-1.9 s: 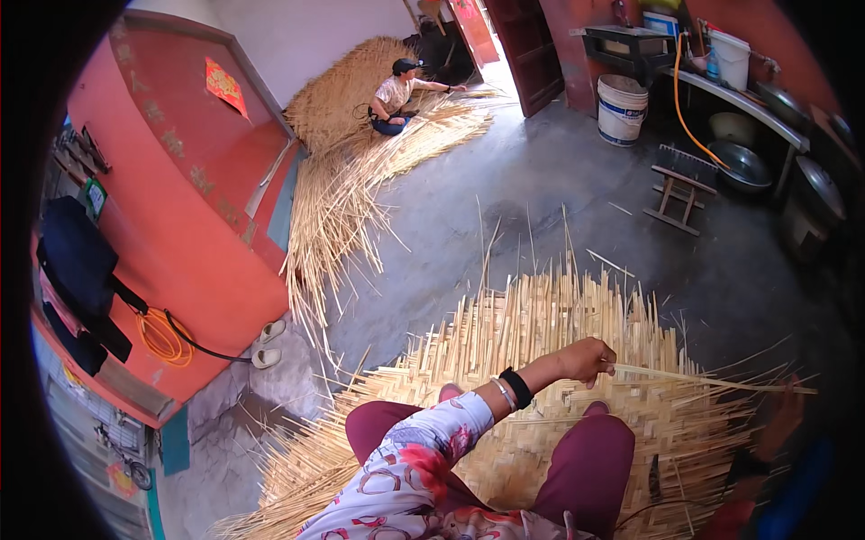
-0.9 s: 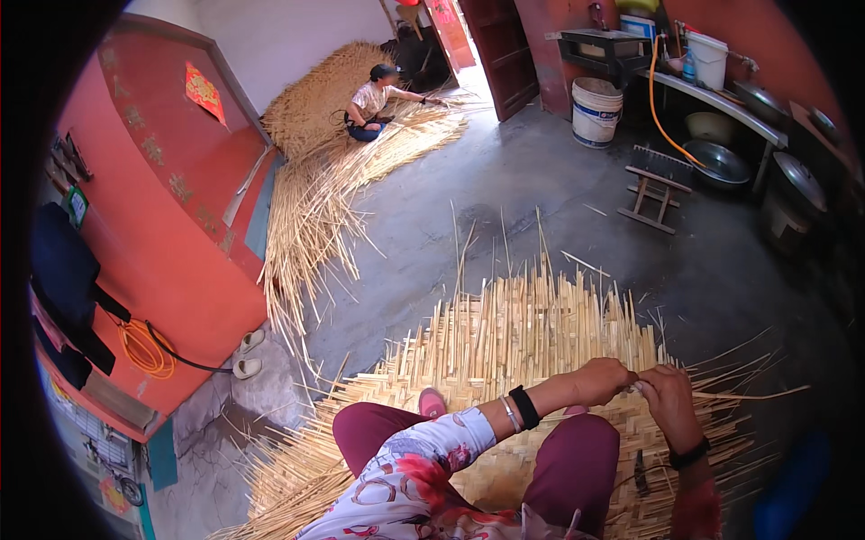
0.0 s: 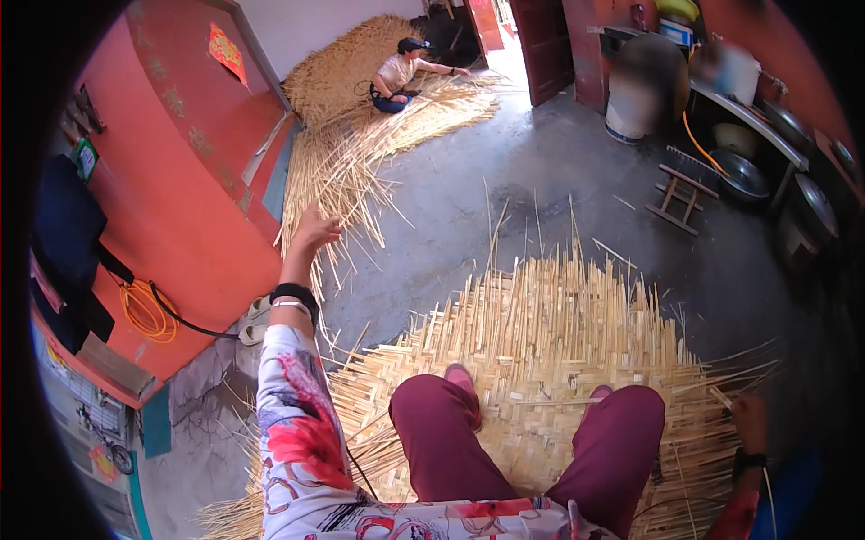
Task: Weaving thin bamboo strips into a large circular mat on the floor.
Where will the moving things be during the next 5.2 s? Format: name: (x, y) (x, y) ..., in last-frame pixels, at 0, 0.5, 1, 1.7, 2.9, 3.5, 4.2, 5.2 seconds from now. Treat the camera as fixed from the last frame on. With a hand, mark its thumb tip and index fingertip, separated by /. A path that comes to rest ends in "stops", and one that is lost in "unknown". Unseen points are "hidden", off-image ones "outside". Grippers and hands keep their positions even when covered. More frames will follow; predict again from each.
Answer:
thin bamboo strip: (757, 443) (719, 495) (720, 495) (725, 477) (717, 481) (720, 464) (715, 464) (717, 447)
left hand: (332, 215)/(311, 197) (578, 354)/(594, 339) (529, 326)/(534, 309) (374, 239)/(362, 229) (481, 137)/(432, 101) (519, 164)/(485, 125) (726, 276)/(742, 185) (564, 131)/(517, 94)
right hand: (727, 409)/(728, 411) (674, 456)/(673, 458) (671, 465)/(672, 465) (677, 453)/(679, 454) (668, 452)/(671, 453) (667, 440)/(669, 441) (669, 435)/(671, 436) (676, 425)/(678, 427)

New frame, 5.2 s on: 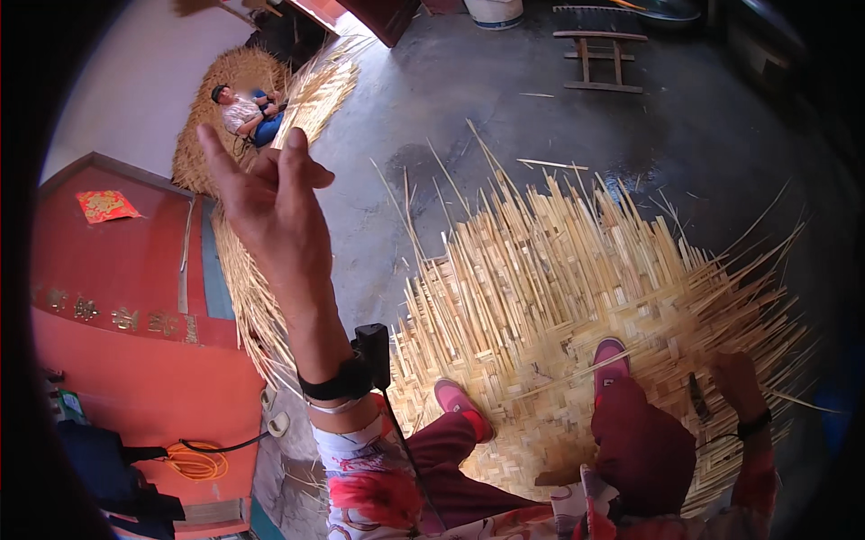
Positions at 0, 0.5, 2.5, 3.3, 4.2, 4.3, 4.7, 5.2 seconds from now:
thin bamboo strip: (764, 387) (777, 416) (795, 400) hidden (784, 403) (792, 413) hidden hidden
left hand: (284, 133)/(202, 143) (576, 314)/(583, 248) unknown
right hand: (708, 370)/(711, 370) (709, 387)/(709, 387) (714, 375)/(716, 372) (721, 392)/(722, 382) (719, 369)/(719, 359) (720, 373)/(721, 365) (706, 394)/(704, 389) (681, 356)/(684, 360)

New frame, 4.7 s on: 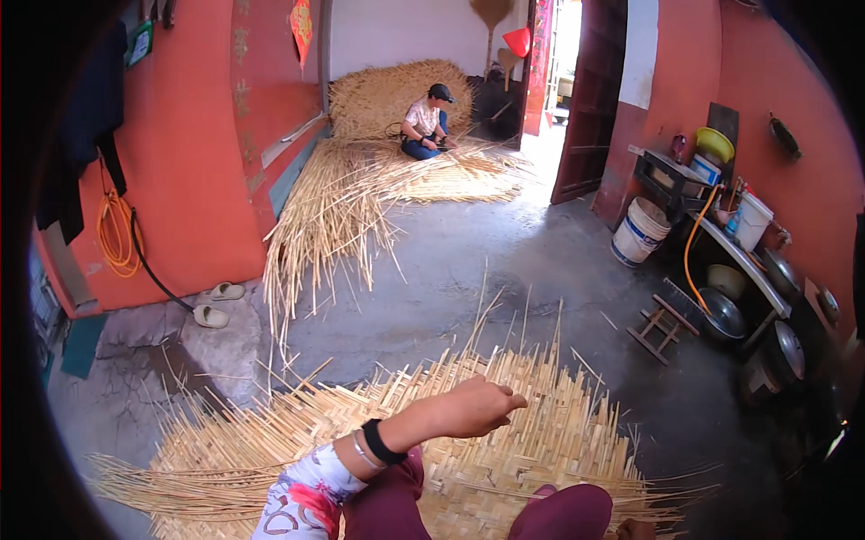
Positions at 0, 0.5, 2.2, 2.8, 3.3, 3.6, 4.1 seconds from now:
thin bamboo strip: hidden hidden hidden hidden (720, 418) (656, 501) (640, 344)
left hand: (498, 421)/(516, 404) (474, 445)/(484, 435) (499, 450)/(509, 439) (496, 451)/(504, 441) (492, 449)/(508, 439) (495, 456)/(503, 447) (527, 455)/(544, 442)
right hand: (618, 531)/(617, 529) (594, 519)/(594, 524) (589, 502)/(591, 505) (595, 497)/(595, 499) (688, 422)/(690, 421) (607, 479)/(609, 480) (599, 319)/(604, 321)

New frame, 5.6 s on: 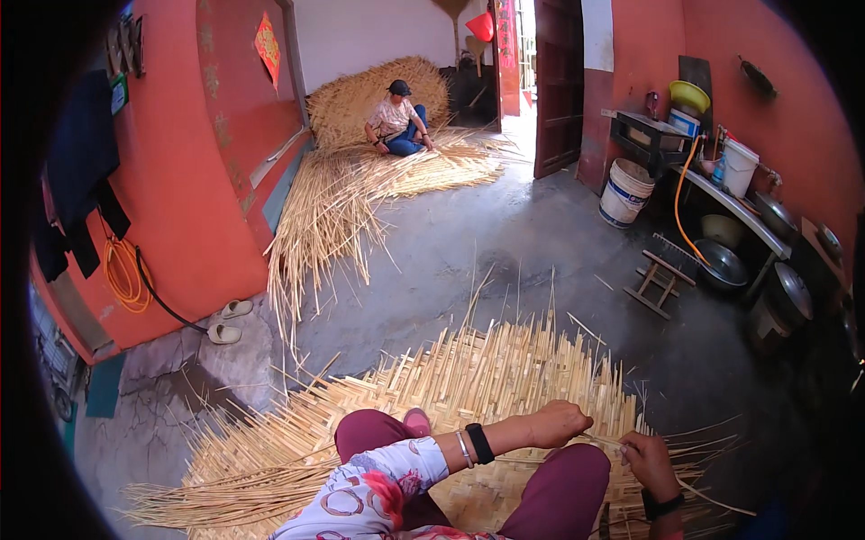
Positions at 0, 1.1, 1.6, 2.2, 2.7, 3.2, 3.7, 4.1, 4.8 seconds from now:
thin bamboo strip: (669, 475) (615, 232) (590, 210) (608, 231) (636, 289) (651, 322) (670, 530) (674, 535) (674, 527)
left hand: (569, 432)/(569, 426) (476, 367)/(474, 366) (468, 366)/(466, 365) (481, 371)/(479, 367) (501, 367)/(502, 362) (513, 369)/(513, 366) (546, 410)/(549, 408) (558, 419)/(562, 411) (431, 222)/(397, 182)
right hand: (618, 447)/(618, 447) (544, 211)/(552, 212) (524, 179)/(528, 181) (541, 225)/(546, 227) (590, 288)/(594, 286) (590, 309)/(593, 312) (607, 496)/(609, 497) (617, 503)/(620, 503) (616, 501)/(619, 502)

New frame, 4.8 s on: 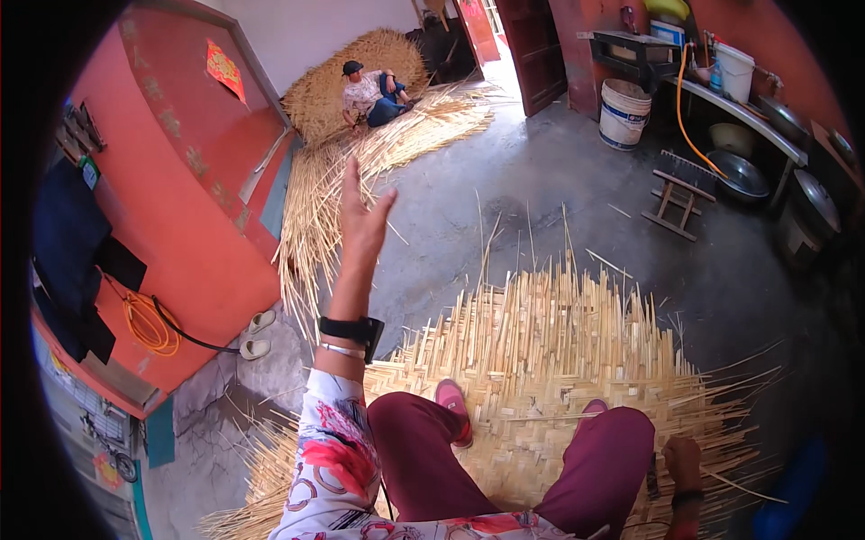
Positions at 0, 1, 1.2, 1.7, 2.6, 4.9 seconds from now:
thin bamboo strip: (719, 478) (721, 390) (686, 365) (640, 388) (634, 381) hidden
left hand: (393, 190)/(350, 159) (542, 328)/(537, 322) (529, 351)/(525, 349) (542, 367)/(533, 368) (554, 398)/(553, 384) (380, 381)/(384, 356)
right hand: (659, 452)/(662, 453) (655, 377)/(658, 380) (616, 365)/(621, 366) (571, 381)/(573, 384) (574, 387)/(576, 386) unknown

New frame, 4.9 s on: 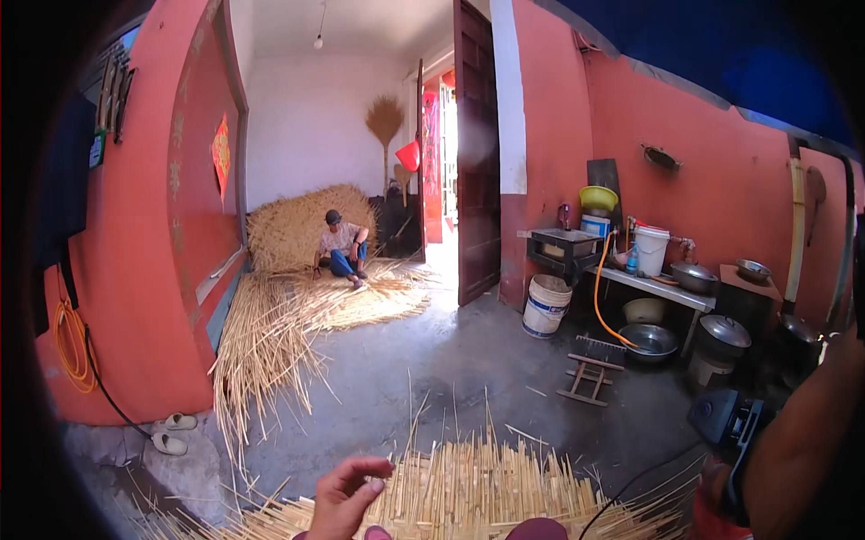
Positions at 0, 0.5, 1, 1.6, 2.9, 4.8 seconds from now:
left hand: (377, 485)/(380, 467) (506, 498)/(510, 489) (495, 491)/(503, 484) (534, 536)/(531, 518) (366, 444)/(368, 436) (484, 476)/(482, 475)

